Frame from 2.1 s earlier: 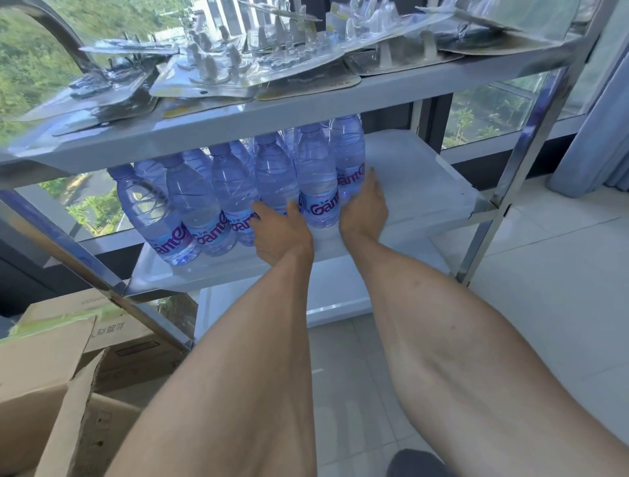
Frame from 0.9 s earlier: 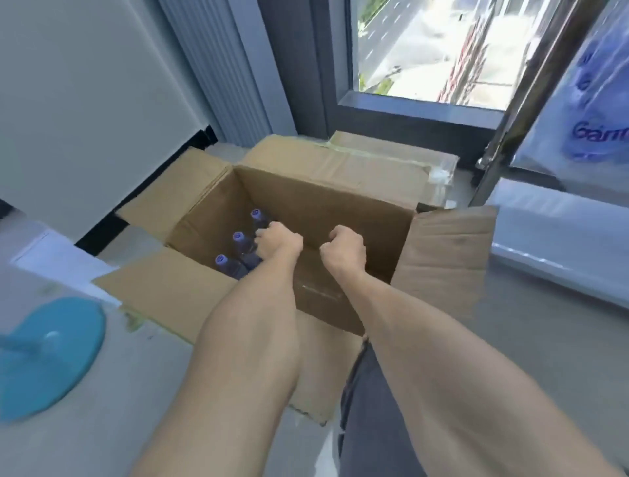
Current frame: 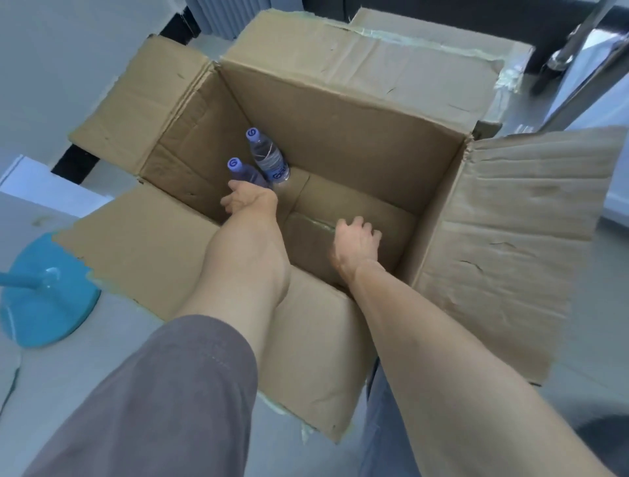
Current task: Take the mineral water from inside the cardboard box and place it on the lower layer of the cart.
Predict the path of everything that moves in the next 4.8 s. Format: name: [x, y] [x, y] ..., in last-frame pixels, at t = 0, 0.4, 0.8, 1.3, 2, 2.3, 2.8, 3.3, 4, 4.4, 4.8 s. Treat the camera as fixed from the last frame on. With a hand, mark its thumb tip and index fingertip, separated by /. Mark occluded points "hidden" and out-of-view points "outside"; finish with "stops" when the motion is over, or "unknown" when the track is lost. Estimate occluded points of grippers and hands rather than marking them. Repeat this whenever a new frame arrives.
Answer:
clear Ganten water bottle with blue cap: [270, 204] [286, 204] [372, 98] outside hidden hidden hidden hidden hidden hidden outside
left hand: [267, 196]/[236, 189] [274, 181]/[267, 176] [330, 38]/[330, 54] outside outside outside outside outside outside outside outside
right hand: [339, 244]/[344, 233] [340, 237]/[348, 216] [387, 70]/[395, 97] outside unknown

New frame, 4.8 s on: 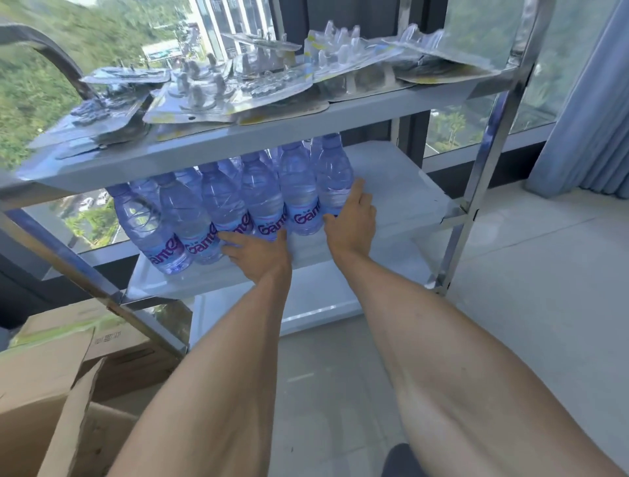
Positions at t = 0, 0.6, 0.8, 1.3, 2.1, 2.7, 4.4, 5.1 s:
clear Ganten water bottle with blue cap: [335, 181] [338, 174] [338, 172] [268, 202] stops
clear Ganten water bottle with blue cap: outside outside outside outside outside outside [283, 293] [270, 317]
left hand: [283, 224]/[219, 236] [278, 234]/[219, 235] [278, 235]/[220, 235] [227, 245]/[221, 244] outside outside outside outside
right hand: [331, 213]/[360, 182] [328, 203]/[355, 173] [327, 204]/[355, 173] [302, 259]/[302, 246] outside outside [160, 393]/[206, 362] [57, 431]/[181, 328]

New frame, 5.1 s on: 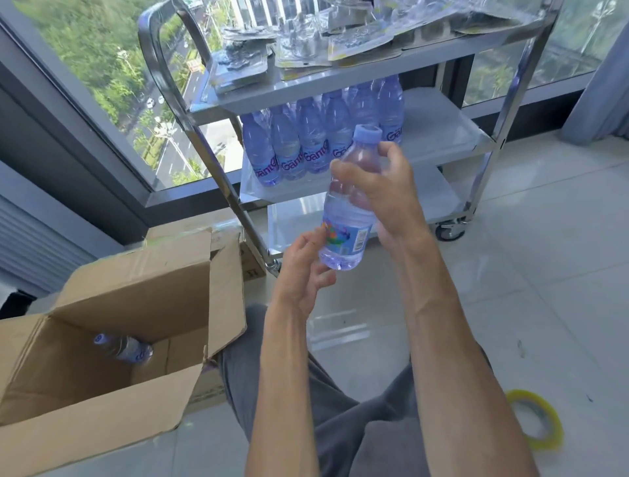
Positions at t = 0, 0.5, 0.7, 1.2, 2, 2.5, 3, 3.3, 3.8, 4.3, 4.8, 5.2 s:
clear Ganten water bottle with blue cap: [352, 200] [366, 199] [367, 201] [370, 191] [415, 153] [439, 105] [422, 106] [421, 104] [414, 100] stops
left hand: [328, 225]/[334, 238] [347, 228]/[362, 236] [359, 239]/[350, 234] [344, 220]/[366, 231] [385, 179]/[392, 191] [379, 127]/[369, 129] [375, 129]/[359, 140] [362, 142]/[351, 152] [366, 142]/[357, 151] [350, 154]/[343, 157] [256, 174]/[259, 176] [111, 284]/[116, 284]
right hand: [333, 165]/[354, 150] [370, 146]/[366, 165] [359, 149]/[364, 163] [378, 145]/[375, 157] [394, 155]/[414, 154] [420, 119]/[445, 110] [408, 136]/[422, 122] [415, 135]/[422, 128] [412, 123]/[418, 121] [413, 158]/[419, 142] [313, 190]/[308, 183] [152, 277]/[147, 273]

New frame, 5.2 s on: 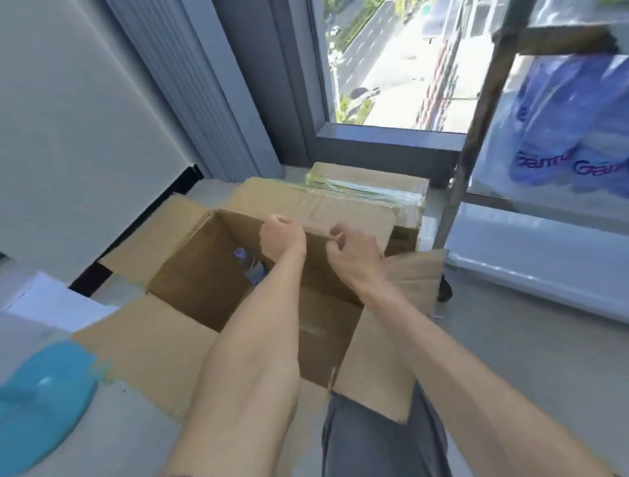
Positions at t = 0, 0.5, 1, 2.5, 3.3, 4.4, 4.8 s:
clear Ganten water bottle with blue cap: [252, 268] [252, 268] [259, 274] outside outside outside outside
left hand: [284, 221]/[286, 221] [261, 252]/[246, 251] [248, 255]/[240, 249] [547, 142]/[584, 181] outside outside outside
right hand: [334, 243]/[329, 233] [313, 309]/[315, 299] [309, 312]/[314, 304] outside unknown

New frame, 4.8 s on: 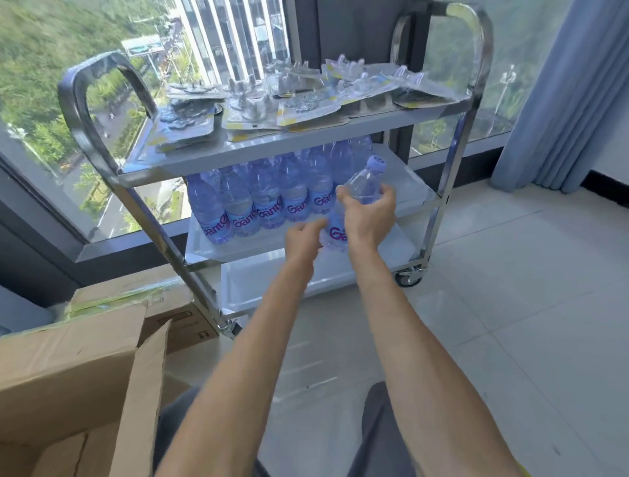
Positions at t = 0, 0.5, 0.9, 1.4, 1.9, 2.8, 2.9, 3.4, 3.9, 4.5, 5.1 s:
clear Ganten water bottle with blue cap: [353, 203] [371, 167] [369, 173] [369, 167] stops
left hand: [329, 222]/[328, 229] [331, 190]/[321, 187] [338, 168]/[334, 161] [354, 138]/[346, 144] [348, 134]/[343, 142] [317, 193]/[309, 197] [324, 194]/[311, 203] [331, 189]/[316, 199] [315, 206]/[284, 211] [294, 222]/[258, 217] [211, 254]/[184, 243]
right hand: [339, 184]/[369, 187] [355, 168]/[382, 156] [362, 204]/[377, 193] [366, 195]/[380, 186] [364, 192]/[378, 184] [346, 203]/[354, 200] [345, 199]/[354, 196] [344, 193]/[356, 191] [354, 205]/[374, 184] [349, 216]/[361, 198] [287, 248]/[289, 239]

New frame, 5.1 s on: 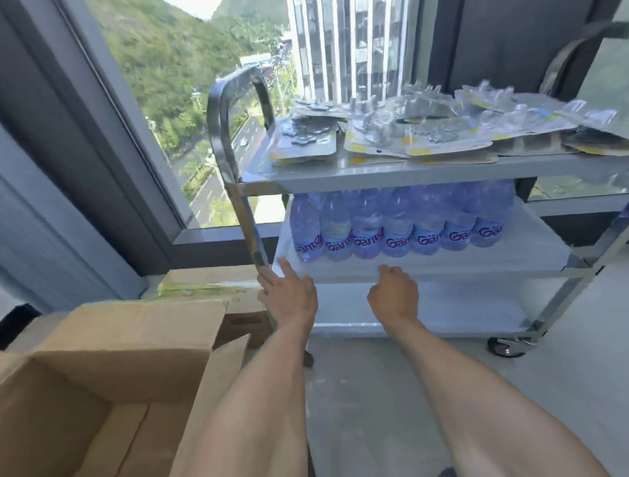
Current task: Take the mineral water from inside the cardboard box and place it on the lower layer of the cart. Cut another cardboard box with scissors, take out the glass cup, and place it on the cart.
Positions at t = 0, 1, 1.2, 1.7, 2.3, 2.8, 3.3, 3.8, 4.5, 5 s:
black-handled scissors: hidden hidden hidden hidden outside outside outside outside outside [414, 433]
left hand: [301, 276]/[276, 259] [169, 364]/[156, 347] [222, 305]/[214, 296] [520, 326]/[496, 312] outside outside outside outside outside [368, 400]/[373, 416]
right hand: [381, 288]/[384, 277] [254, 344]/[254, 331] [292, 320]/[298, 309] [542, 347]/[566, 351] outside outside outside outside outside outside

